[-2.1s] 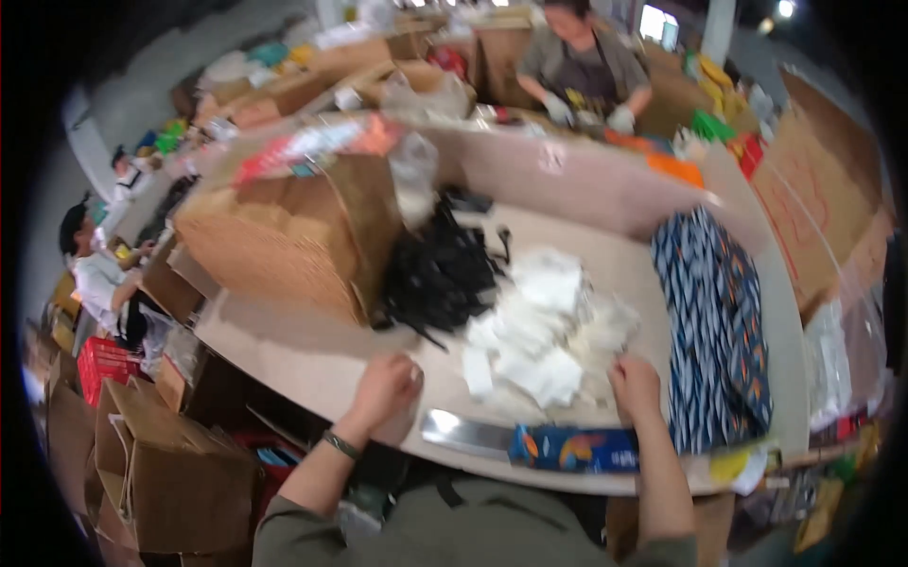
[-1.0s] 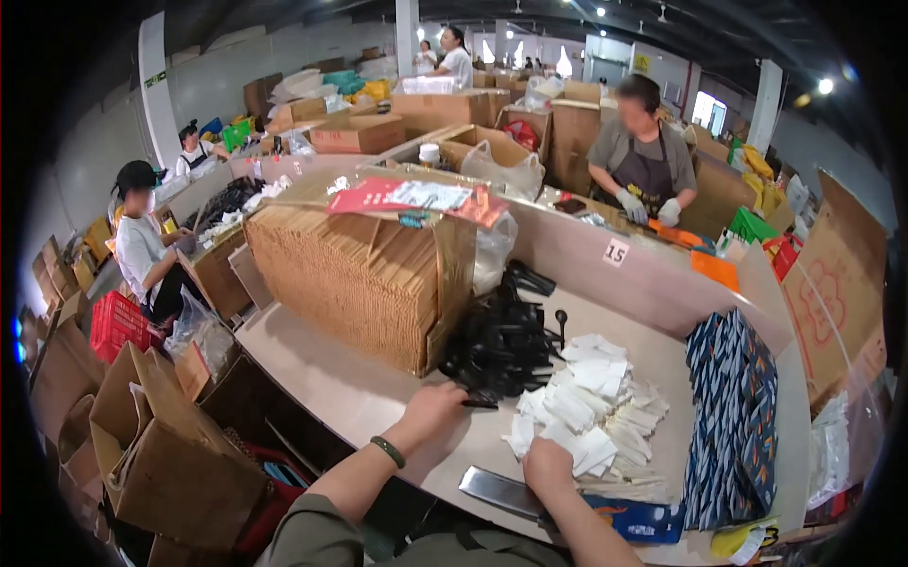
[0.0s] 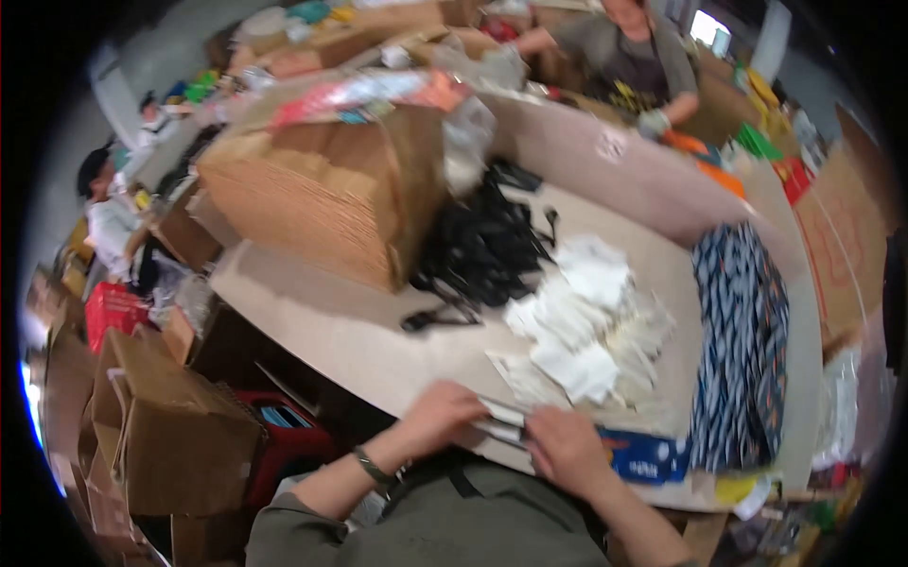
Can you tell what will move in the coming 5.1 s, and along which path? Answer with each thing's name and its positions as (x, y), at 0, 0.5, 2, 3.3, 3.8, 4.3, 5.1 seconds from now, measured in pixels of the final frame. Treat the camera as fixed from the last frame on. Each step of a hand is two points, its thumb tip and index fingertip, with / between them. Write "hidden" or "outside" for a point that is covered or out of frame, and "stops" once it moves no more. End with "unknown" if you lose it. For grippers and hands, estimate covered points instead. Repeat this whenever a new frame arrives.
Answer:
shiny metal loading chute: (502, 424) (502, 424) (502, 424) (506, 419) (501, 418) (467, 403) (508, 423)
blue printed cutlery pouch: (631, 455) (628, 458) (630, 467) (612, 471) (537, 447) (541, 449) (567, 435)
black plastic spoon: (501, 421) (484, 404) (484, 404) (500, 424) hidden hidden hidden
pair of wooden chopsticks: hidden hidden hidden (499, 401) (518, 397) hidden hidden
left hand: (471, 423)/(483, 416) (347, 148)/(345, 135) (357, 137)/(350, 136) (490, 410)/(475, 389) (511, 403)/(497, 373) (526, 433)/(532, 387) (569, 492)/(578, 475)
right hand: (530, 447)/(530, 423) (520, 455)/(516, 431) (519, 454)/(517, 430) (522, 462)/(527, 432) (539, 451)/(551, 429) (539, 456)/(536, 429) (574, 461)/(577, 436)

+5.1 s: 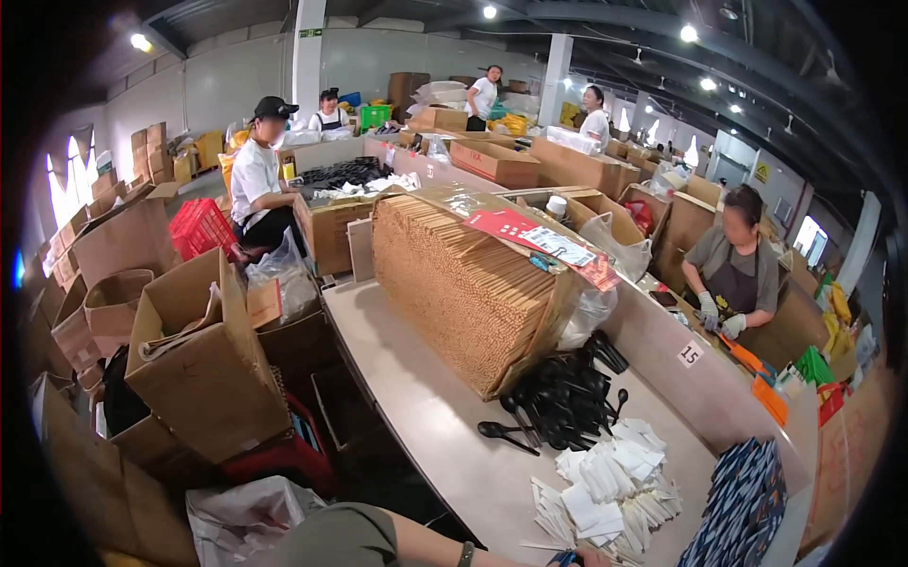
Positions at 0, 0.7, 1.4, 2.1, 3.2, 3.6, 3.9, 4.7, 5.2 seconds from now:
shiny metal loading chute: (527, 533) (544, 555) (527, 547) (506, 525) stops
black plastic spoon: (504, 434) (504, 434) (504, 434) (521, 448) (510, 506) (511, 528) (511, 528) (511, 528) (525, 531)
white folded napkin and wrapped toothpick: hidden hidden hidden (622, 514) (515, 524) (521, 534) (521, 534) (521, 534) hidden
left hand: outside (505, 562)/(524, 536) (503, 547)/(535, 525) (501, 449)/(512, 441) (485, 507)/(496, 499) (505, 490)/(516, 485) (517, 288)/(515, 289) (458, 481)/(459, 482) (497, 514)/(497, 494)
right hand: outside outside (629, 538)/(630, 540) (627, 515)/(628, 511) (514, 549)/(530, 535) outside/(511, 554) (509, 563)/(516, 544) outside/(517, 551) outside/(528, 549)

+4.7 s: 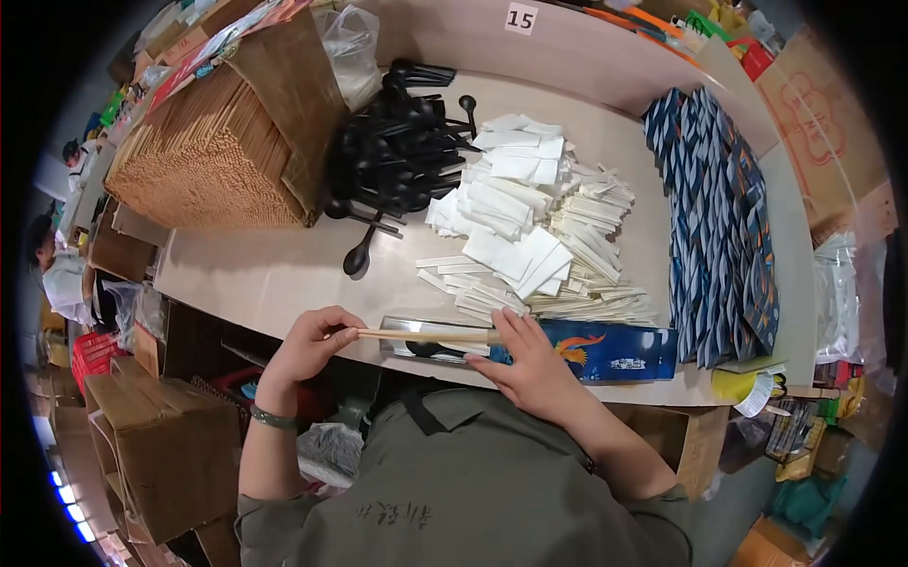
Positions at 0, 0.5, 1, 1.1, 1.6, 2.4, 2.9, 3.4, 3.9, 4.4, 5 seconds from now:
shiny metal loading chute: (433, 342) (442, 341) (441, 359) (430, 358) (544, 362) (467, 360) (437, 345) stops
blue printed cutlery pouch: (596, 352) (572, 377) (573, 385) (574, 383) hidden hidden hidden hidden hidden hidden hidden
blue printed cutlery pouch: hidden (619, 352) (619, 352) (619, 352) (619, 352) (609, 350) (577, 358) (577, 358) (577, 358) (577, 358) (602, 356)
black plastic spoon: (360, 252) (360, 252) (360, 252) (360, 252) (360, 252) (360, 252) (360, 252) (362, 248) (382, 259) (393, 278) (390, 283)
white folded napkin and wrapped toothpick: hidden hidden hidden hidden hidden hidden hidden (495, 256) (485, 262) (441, 343) (473, 335)
left hand: (353, 331)/(357, 330) (420, 331)/(401, 311) (420, 377)/(420, 317) (412, 366)/(417, 328) (509, 407)/(512, 372) (423, 389)/(431, 341) (403, 319)/(398, 286) (369, 256)/(363, 238) (374, 273)/(370, 265) (394, 286)/(391, 276) (452, 358)/(460, 344)
right hand: (498, 377)/(471, 359) (479, 382)/(478, 352) (469, 376)/(464, 355) (461, 382)/(457, 366) (556, 386)/(553, 360) (513, 348)/(525, 354) (598, 259)/(606, 259) (511, 276)/(515, 276) (505, 278)/(512, 278) (460, 349)/(468, 342) (497, 373)/(487, 352)

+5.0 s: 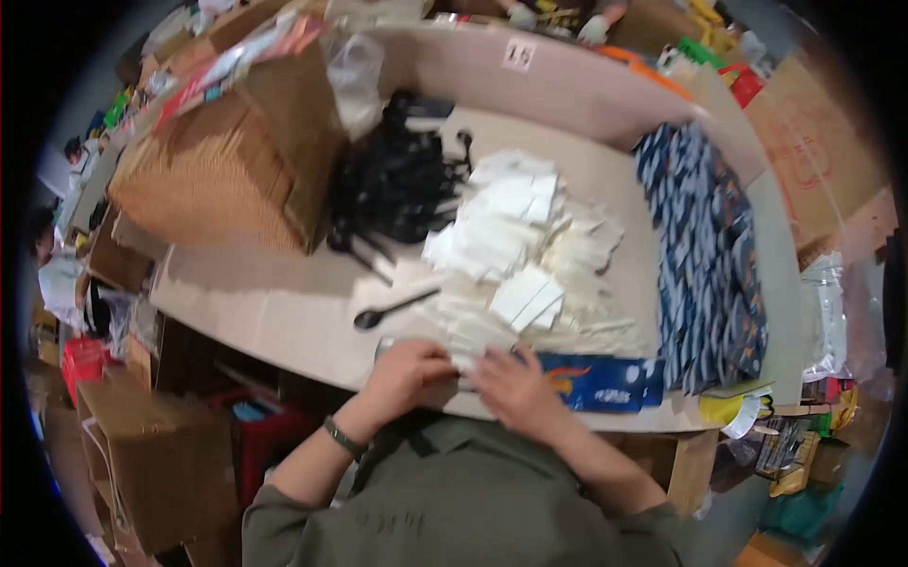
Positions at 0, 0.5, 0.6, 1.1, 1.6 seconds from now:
shiny metal loading chute: (457, 366) (457, 366) (457, 366) (457, 366) (439, 380)
blue printed cutlery pouch: (585, 383) (583, 387) (583, 391) (577, 379) (561, 395)
pair of wooden chopsticks: hidden hidden hidden (324, 276) (436, 367)
left hand: (442, 387)/(450, 373) (248, 130)/(235, 135) (252, 139)/(247, 142) (270, 320)/(278, 321) (420, 370)/(404, 355)
right hand: (485, 401)/(476, 381) (474, 396)/(459, 376) (478, 395)/(464, 376) (476, 395)/(459, 376) (461, 407)/(451, 378)

